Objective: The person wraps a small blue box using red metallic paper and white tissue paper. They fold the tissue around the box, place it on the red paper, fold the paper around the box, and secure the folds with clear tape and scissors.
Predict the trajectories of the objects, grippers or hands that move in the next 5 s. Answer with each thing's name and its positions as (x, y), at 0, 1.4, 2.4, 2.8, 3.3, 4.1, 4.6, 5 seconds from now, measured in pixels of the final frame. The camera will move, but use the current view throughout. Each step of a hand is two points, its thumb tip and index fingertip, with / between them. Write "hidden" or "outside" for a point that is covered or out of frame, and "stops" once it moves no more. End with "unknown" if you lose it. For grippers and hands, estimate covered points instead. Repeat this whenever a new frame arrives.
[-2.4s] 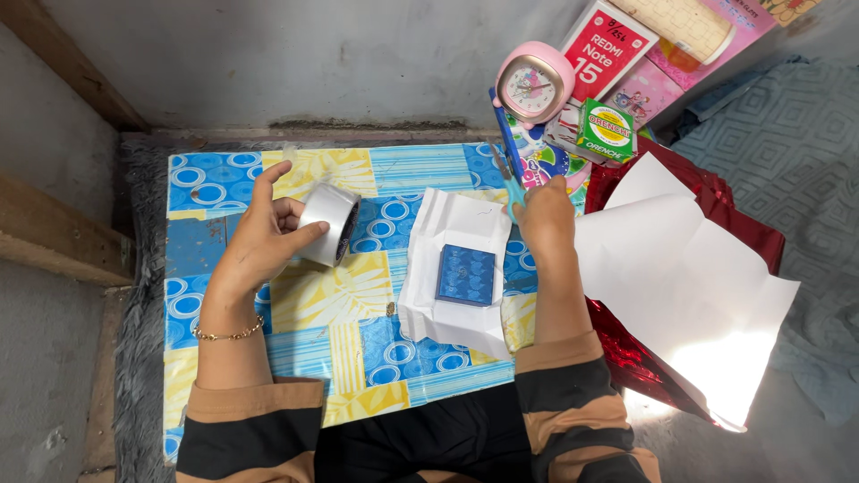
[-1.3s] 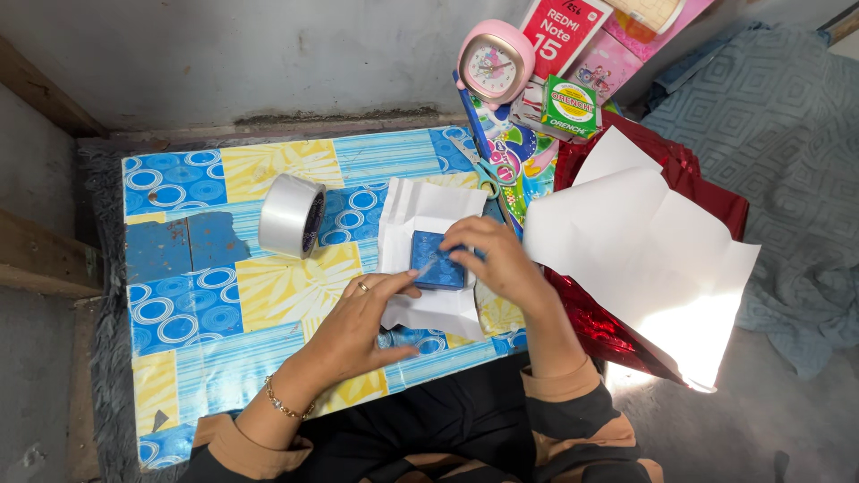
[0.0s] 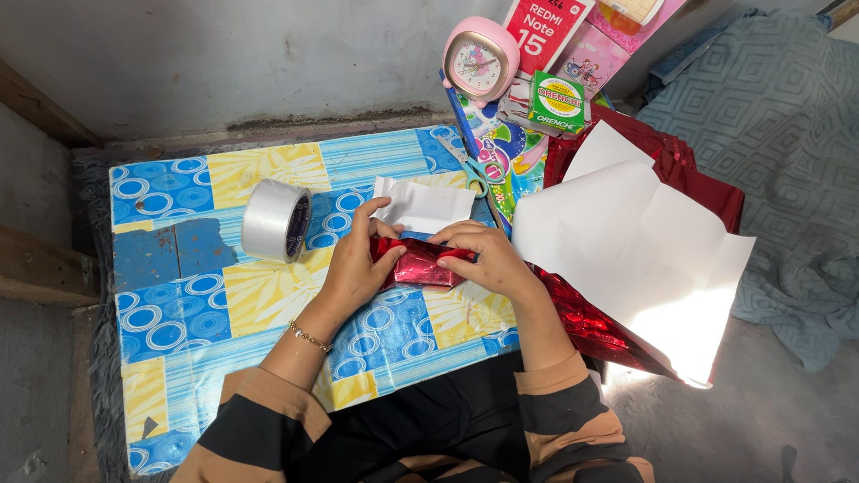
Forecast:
strip of clear tape: hidden (419, 226) hidden hidden hidden (425, 257) (422, 263) (427, 256)
left hand: (403, 251)/(389, 201) (408, 294)/(411, 231) (410, 287)/(403, 246) (410, 287)/(415, 250) (411, 287)/(412, 247) (413, 289)/(418, 251) (420, 285)/(394, 218) (420, 286)/(397, 223)
right hand: (441, 265)/(444, 259) (447, 208)/(451, 174) (439, 271)/(437, 265) (439, 272)/(434, 262) (436, 249)/(433, 223) (443, 262)/(444, 261) (437, 259)/(440, 262) (449, 253)/(454, 256)

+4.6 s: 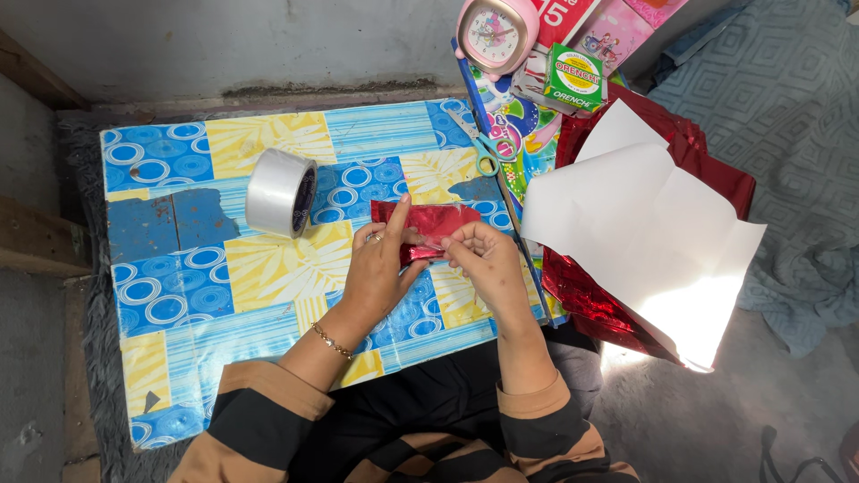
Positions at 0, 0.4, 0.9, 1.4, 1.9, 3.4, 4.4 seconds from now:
small red metallic wrapping sheet with white backing: (425, 231) (426, 230) (425, 231) (426, 229) (426, 229) (425, 223) (386, 214)
left hand: (427, 266)/(404, 197) (427, 268)/(407, 202) (427, 270)/(413, 206) (427, 266)/(428, 214) (428, 267)/(427, 249) (403, 249)/(400, 226) (340, 193)/(405, 192)
right hand: (446, 241)/(448, 244) (459, 235)/(464, 238) (445, 240)/(447, 244) (440, 241)/(444, 246) (440, 239)/(443, 242) (433, 268)/(444, 218) (429, 259)/(438, 242)

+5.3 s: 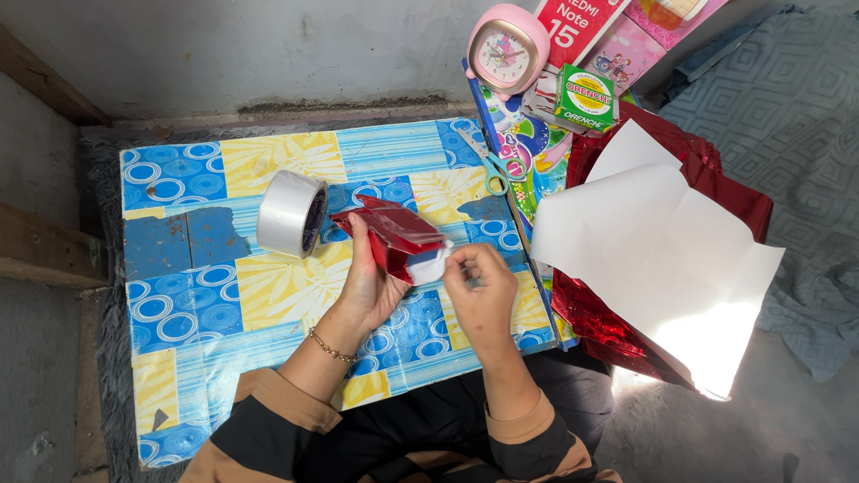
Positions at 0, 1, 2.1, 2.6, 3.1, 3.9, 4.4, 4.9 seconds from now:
small blue box: hidden hidden hidden (411, 262) (428, 260) (427, 274) hidden hidden
small red metallic wrapping sheet with white backing: (399, 240) (391, 229) (409, 250) (407, 253) (432, 274) (433, 279) (444, 297) (446, 288)
left hand: (348, 214)/(414, 215) (405, 251)/(400, 226) (426, 260)/(393, 239) (431, 265)/(384, 229) (441, 296)/(413, 225) (443, 328)/(437, 237) (424, 300)/(442, 270) (405, 248)/(413, 237)
right hand: (448, 263)/(453, 261) (443, 277)/(446, 273) (426, 302)/(441, 282) (411, 317)/(427, 298) (471, 311)/(452, 298) (452, 295)/(441, 292) (419, 237)/(417, 232) (422, 226)/(416, 218)

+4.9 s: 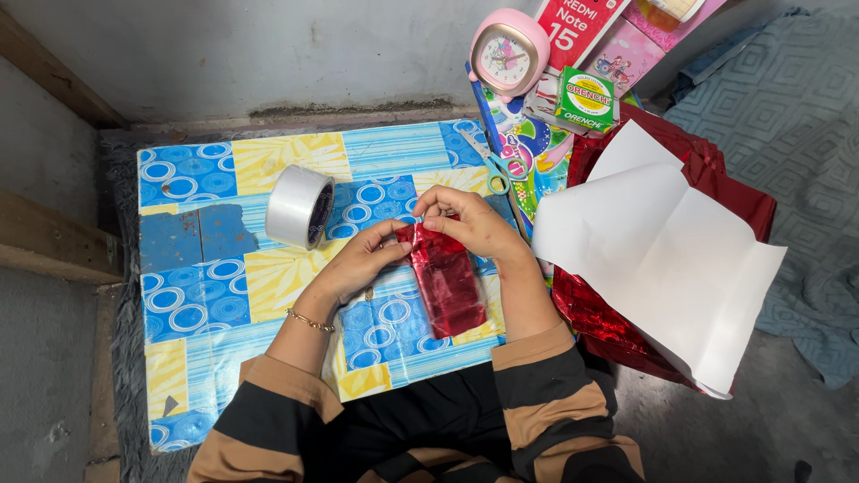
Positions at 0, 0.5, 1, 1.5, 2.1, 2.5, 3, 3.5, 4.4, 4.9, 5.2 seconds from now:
roll of clear tape: (299, 207) (299, 207) (304, 209) (311, 215) (368, 232) (371, 230) (368, 231) (363, 233) (351, 231) (336, 244) (334, 245)
light blue scissors: (490, 161) (490, 161) (490, 161) (490, 161) (490, 161) (490, 161) (490, 161) (490, 161) (454, 179) (413, 218) (407, 218)
small red metallic wrapping sheet with white backing: (444, 278) (443, 279) (422, 289) stops
left hand: (409, 247)/(417, 237) (400, 249)/(389, 218) (295, 163)/(286, 140) (322, 185)/(317, 154) (381, 232)/(371, 185) (387, 228)/(372, 189) (384, 216)/(363, 186) (369, 210)/(367, 205) (355, 206)/(355, 199) (348, 215)/(346, 207) (350, 216)/(349, 210)
right hand: (426, 225)/(420, 218) (418, 229)/(417, 224) (413, 200)/(411, 195) (414, 195)/(410, 185) (387, 201)/(390, 199) (388, 207)/(388, 207) (395, 199)/(392, 204) (415, 181)/(412, 163) (469, 199)/(477, 181) (443, 249)/(448, 200) (436, 246)/(442, 201)

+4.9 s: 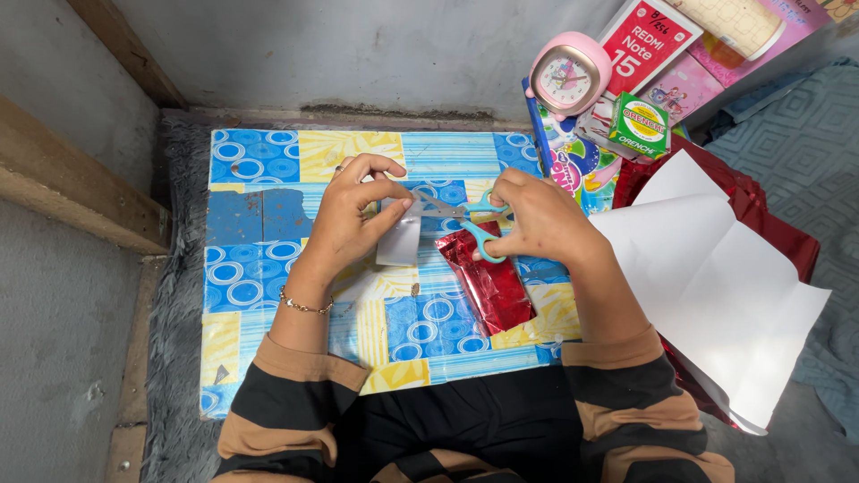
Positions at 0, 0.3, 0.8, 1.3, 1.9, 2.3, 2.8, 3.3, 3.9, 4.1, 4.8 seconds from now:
light blue scissors: (464, 217) (459, 217) (456, 217) (460, 222) (458, 215) (455, 220) (450, 218) (450, 215) (446, 207) (447, 203) (508, 186)
left hand: (408, 207)/(407, 199) (410, 209)/(409, 202) (411, 210)/(410, 203) (410, 211)/(410, 202) (410, 211)/(410, 202) (410, 212)/(410, 203) (411, 214)/(412, 207) (407, 206)/(411, 203) (404, 232)/(395, 154) (407, 239)/(395, 153) (407, 236)/(388, 145)
right hand: (490, 250)/(499, 204) (483, 247)/(493, 204) (484, 249)/(493, 207) (485, 258)/(491, 204) (491, 238)/(496, 207) (482, 258)/(492, 211) (474, 252)/(484, 207) (480, 236)/(488, 211) (472, 234)/(482, 199) (472, 232)/(483, 193) (500, 211)/(538, 195)

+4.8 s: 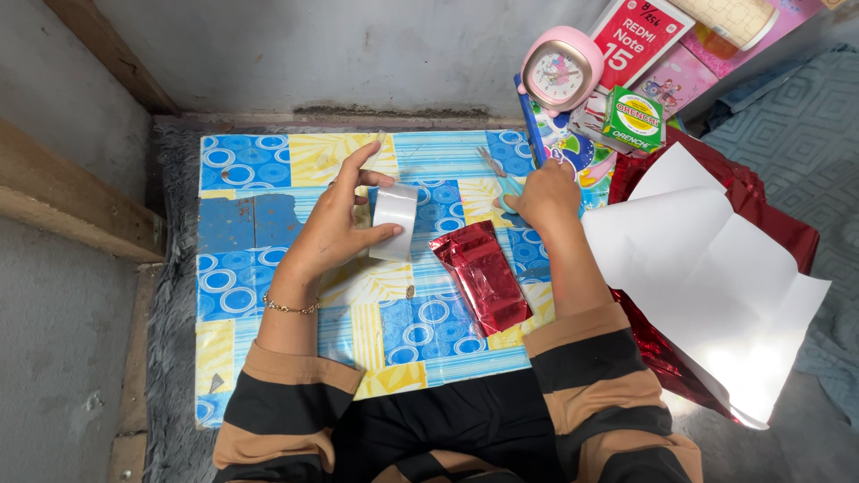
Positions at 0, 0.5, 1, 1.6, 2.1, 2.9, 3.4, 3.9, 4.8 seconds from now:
roll of clear tape: (392, 223) (393, 219) (389, 214) (389, 214) (389, 214) (407, 194) stops
light blue scissors: (503, 181) (506, 186) (525, 178) stops
small red metallic wrapping sheet with white backing: (481, 278) (481, 278) (481, 278) (490, 274) (500, 284) (503, 293) stops
strip of clear tape: (381, 140) (379, 136) (483, 202) hidden hidden (383, 157) (409, 173) (435, 190) (462, 259)
left hand: (401, 235)/(379, 144) (393, 199)/(378, 139) (469, 252)/(473, 203) (468, 271)/(472, 208) (463, 270)/(461, 218) (413, 209)/(382, 161) (379, 219)/(370, 170) (424, 230)/(433, 197) (465, 257)/(460, 246)
right hand: (496, 206)/(535, 189) (505, 191)/(515, 182) (482, 205)/(482, 197) (495, 251)/(516, 209) (500, 308)/(519, 238) (507, 315)/(523, 251) (508, 314)/(522, 251) unknown

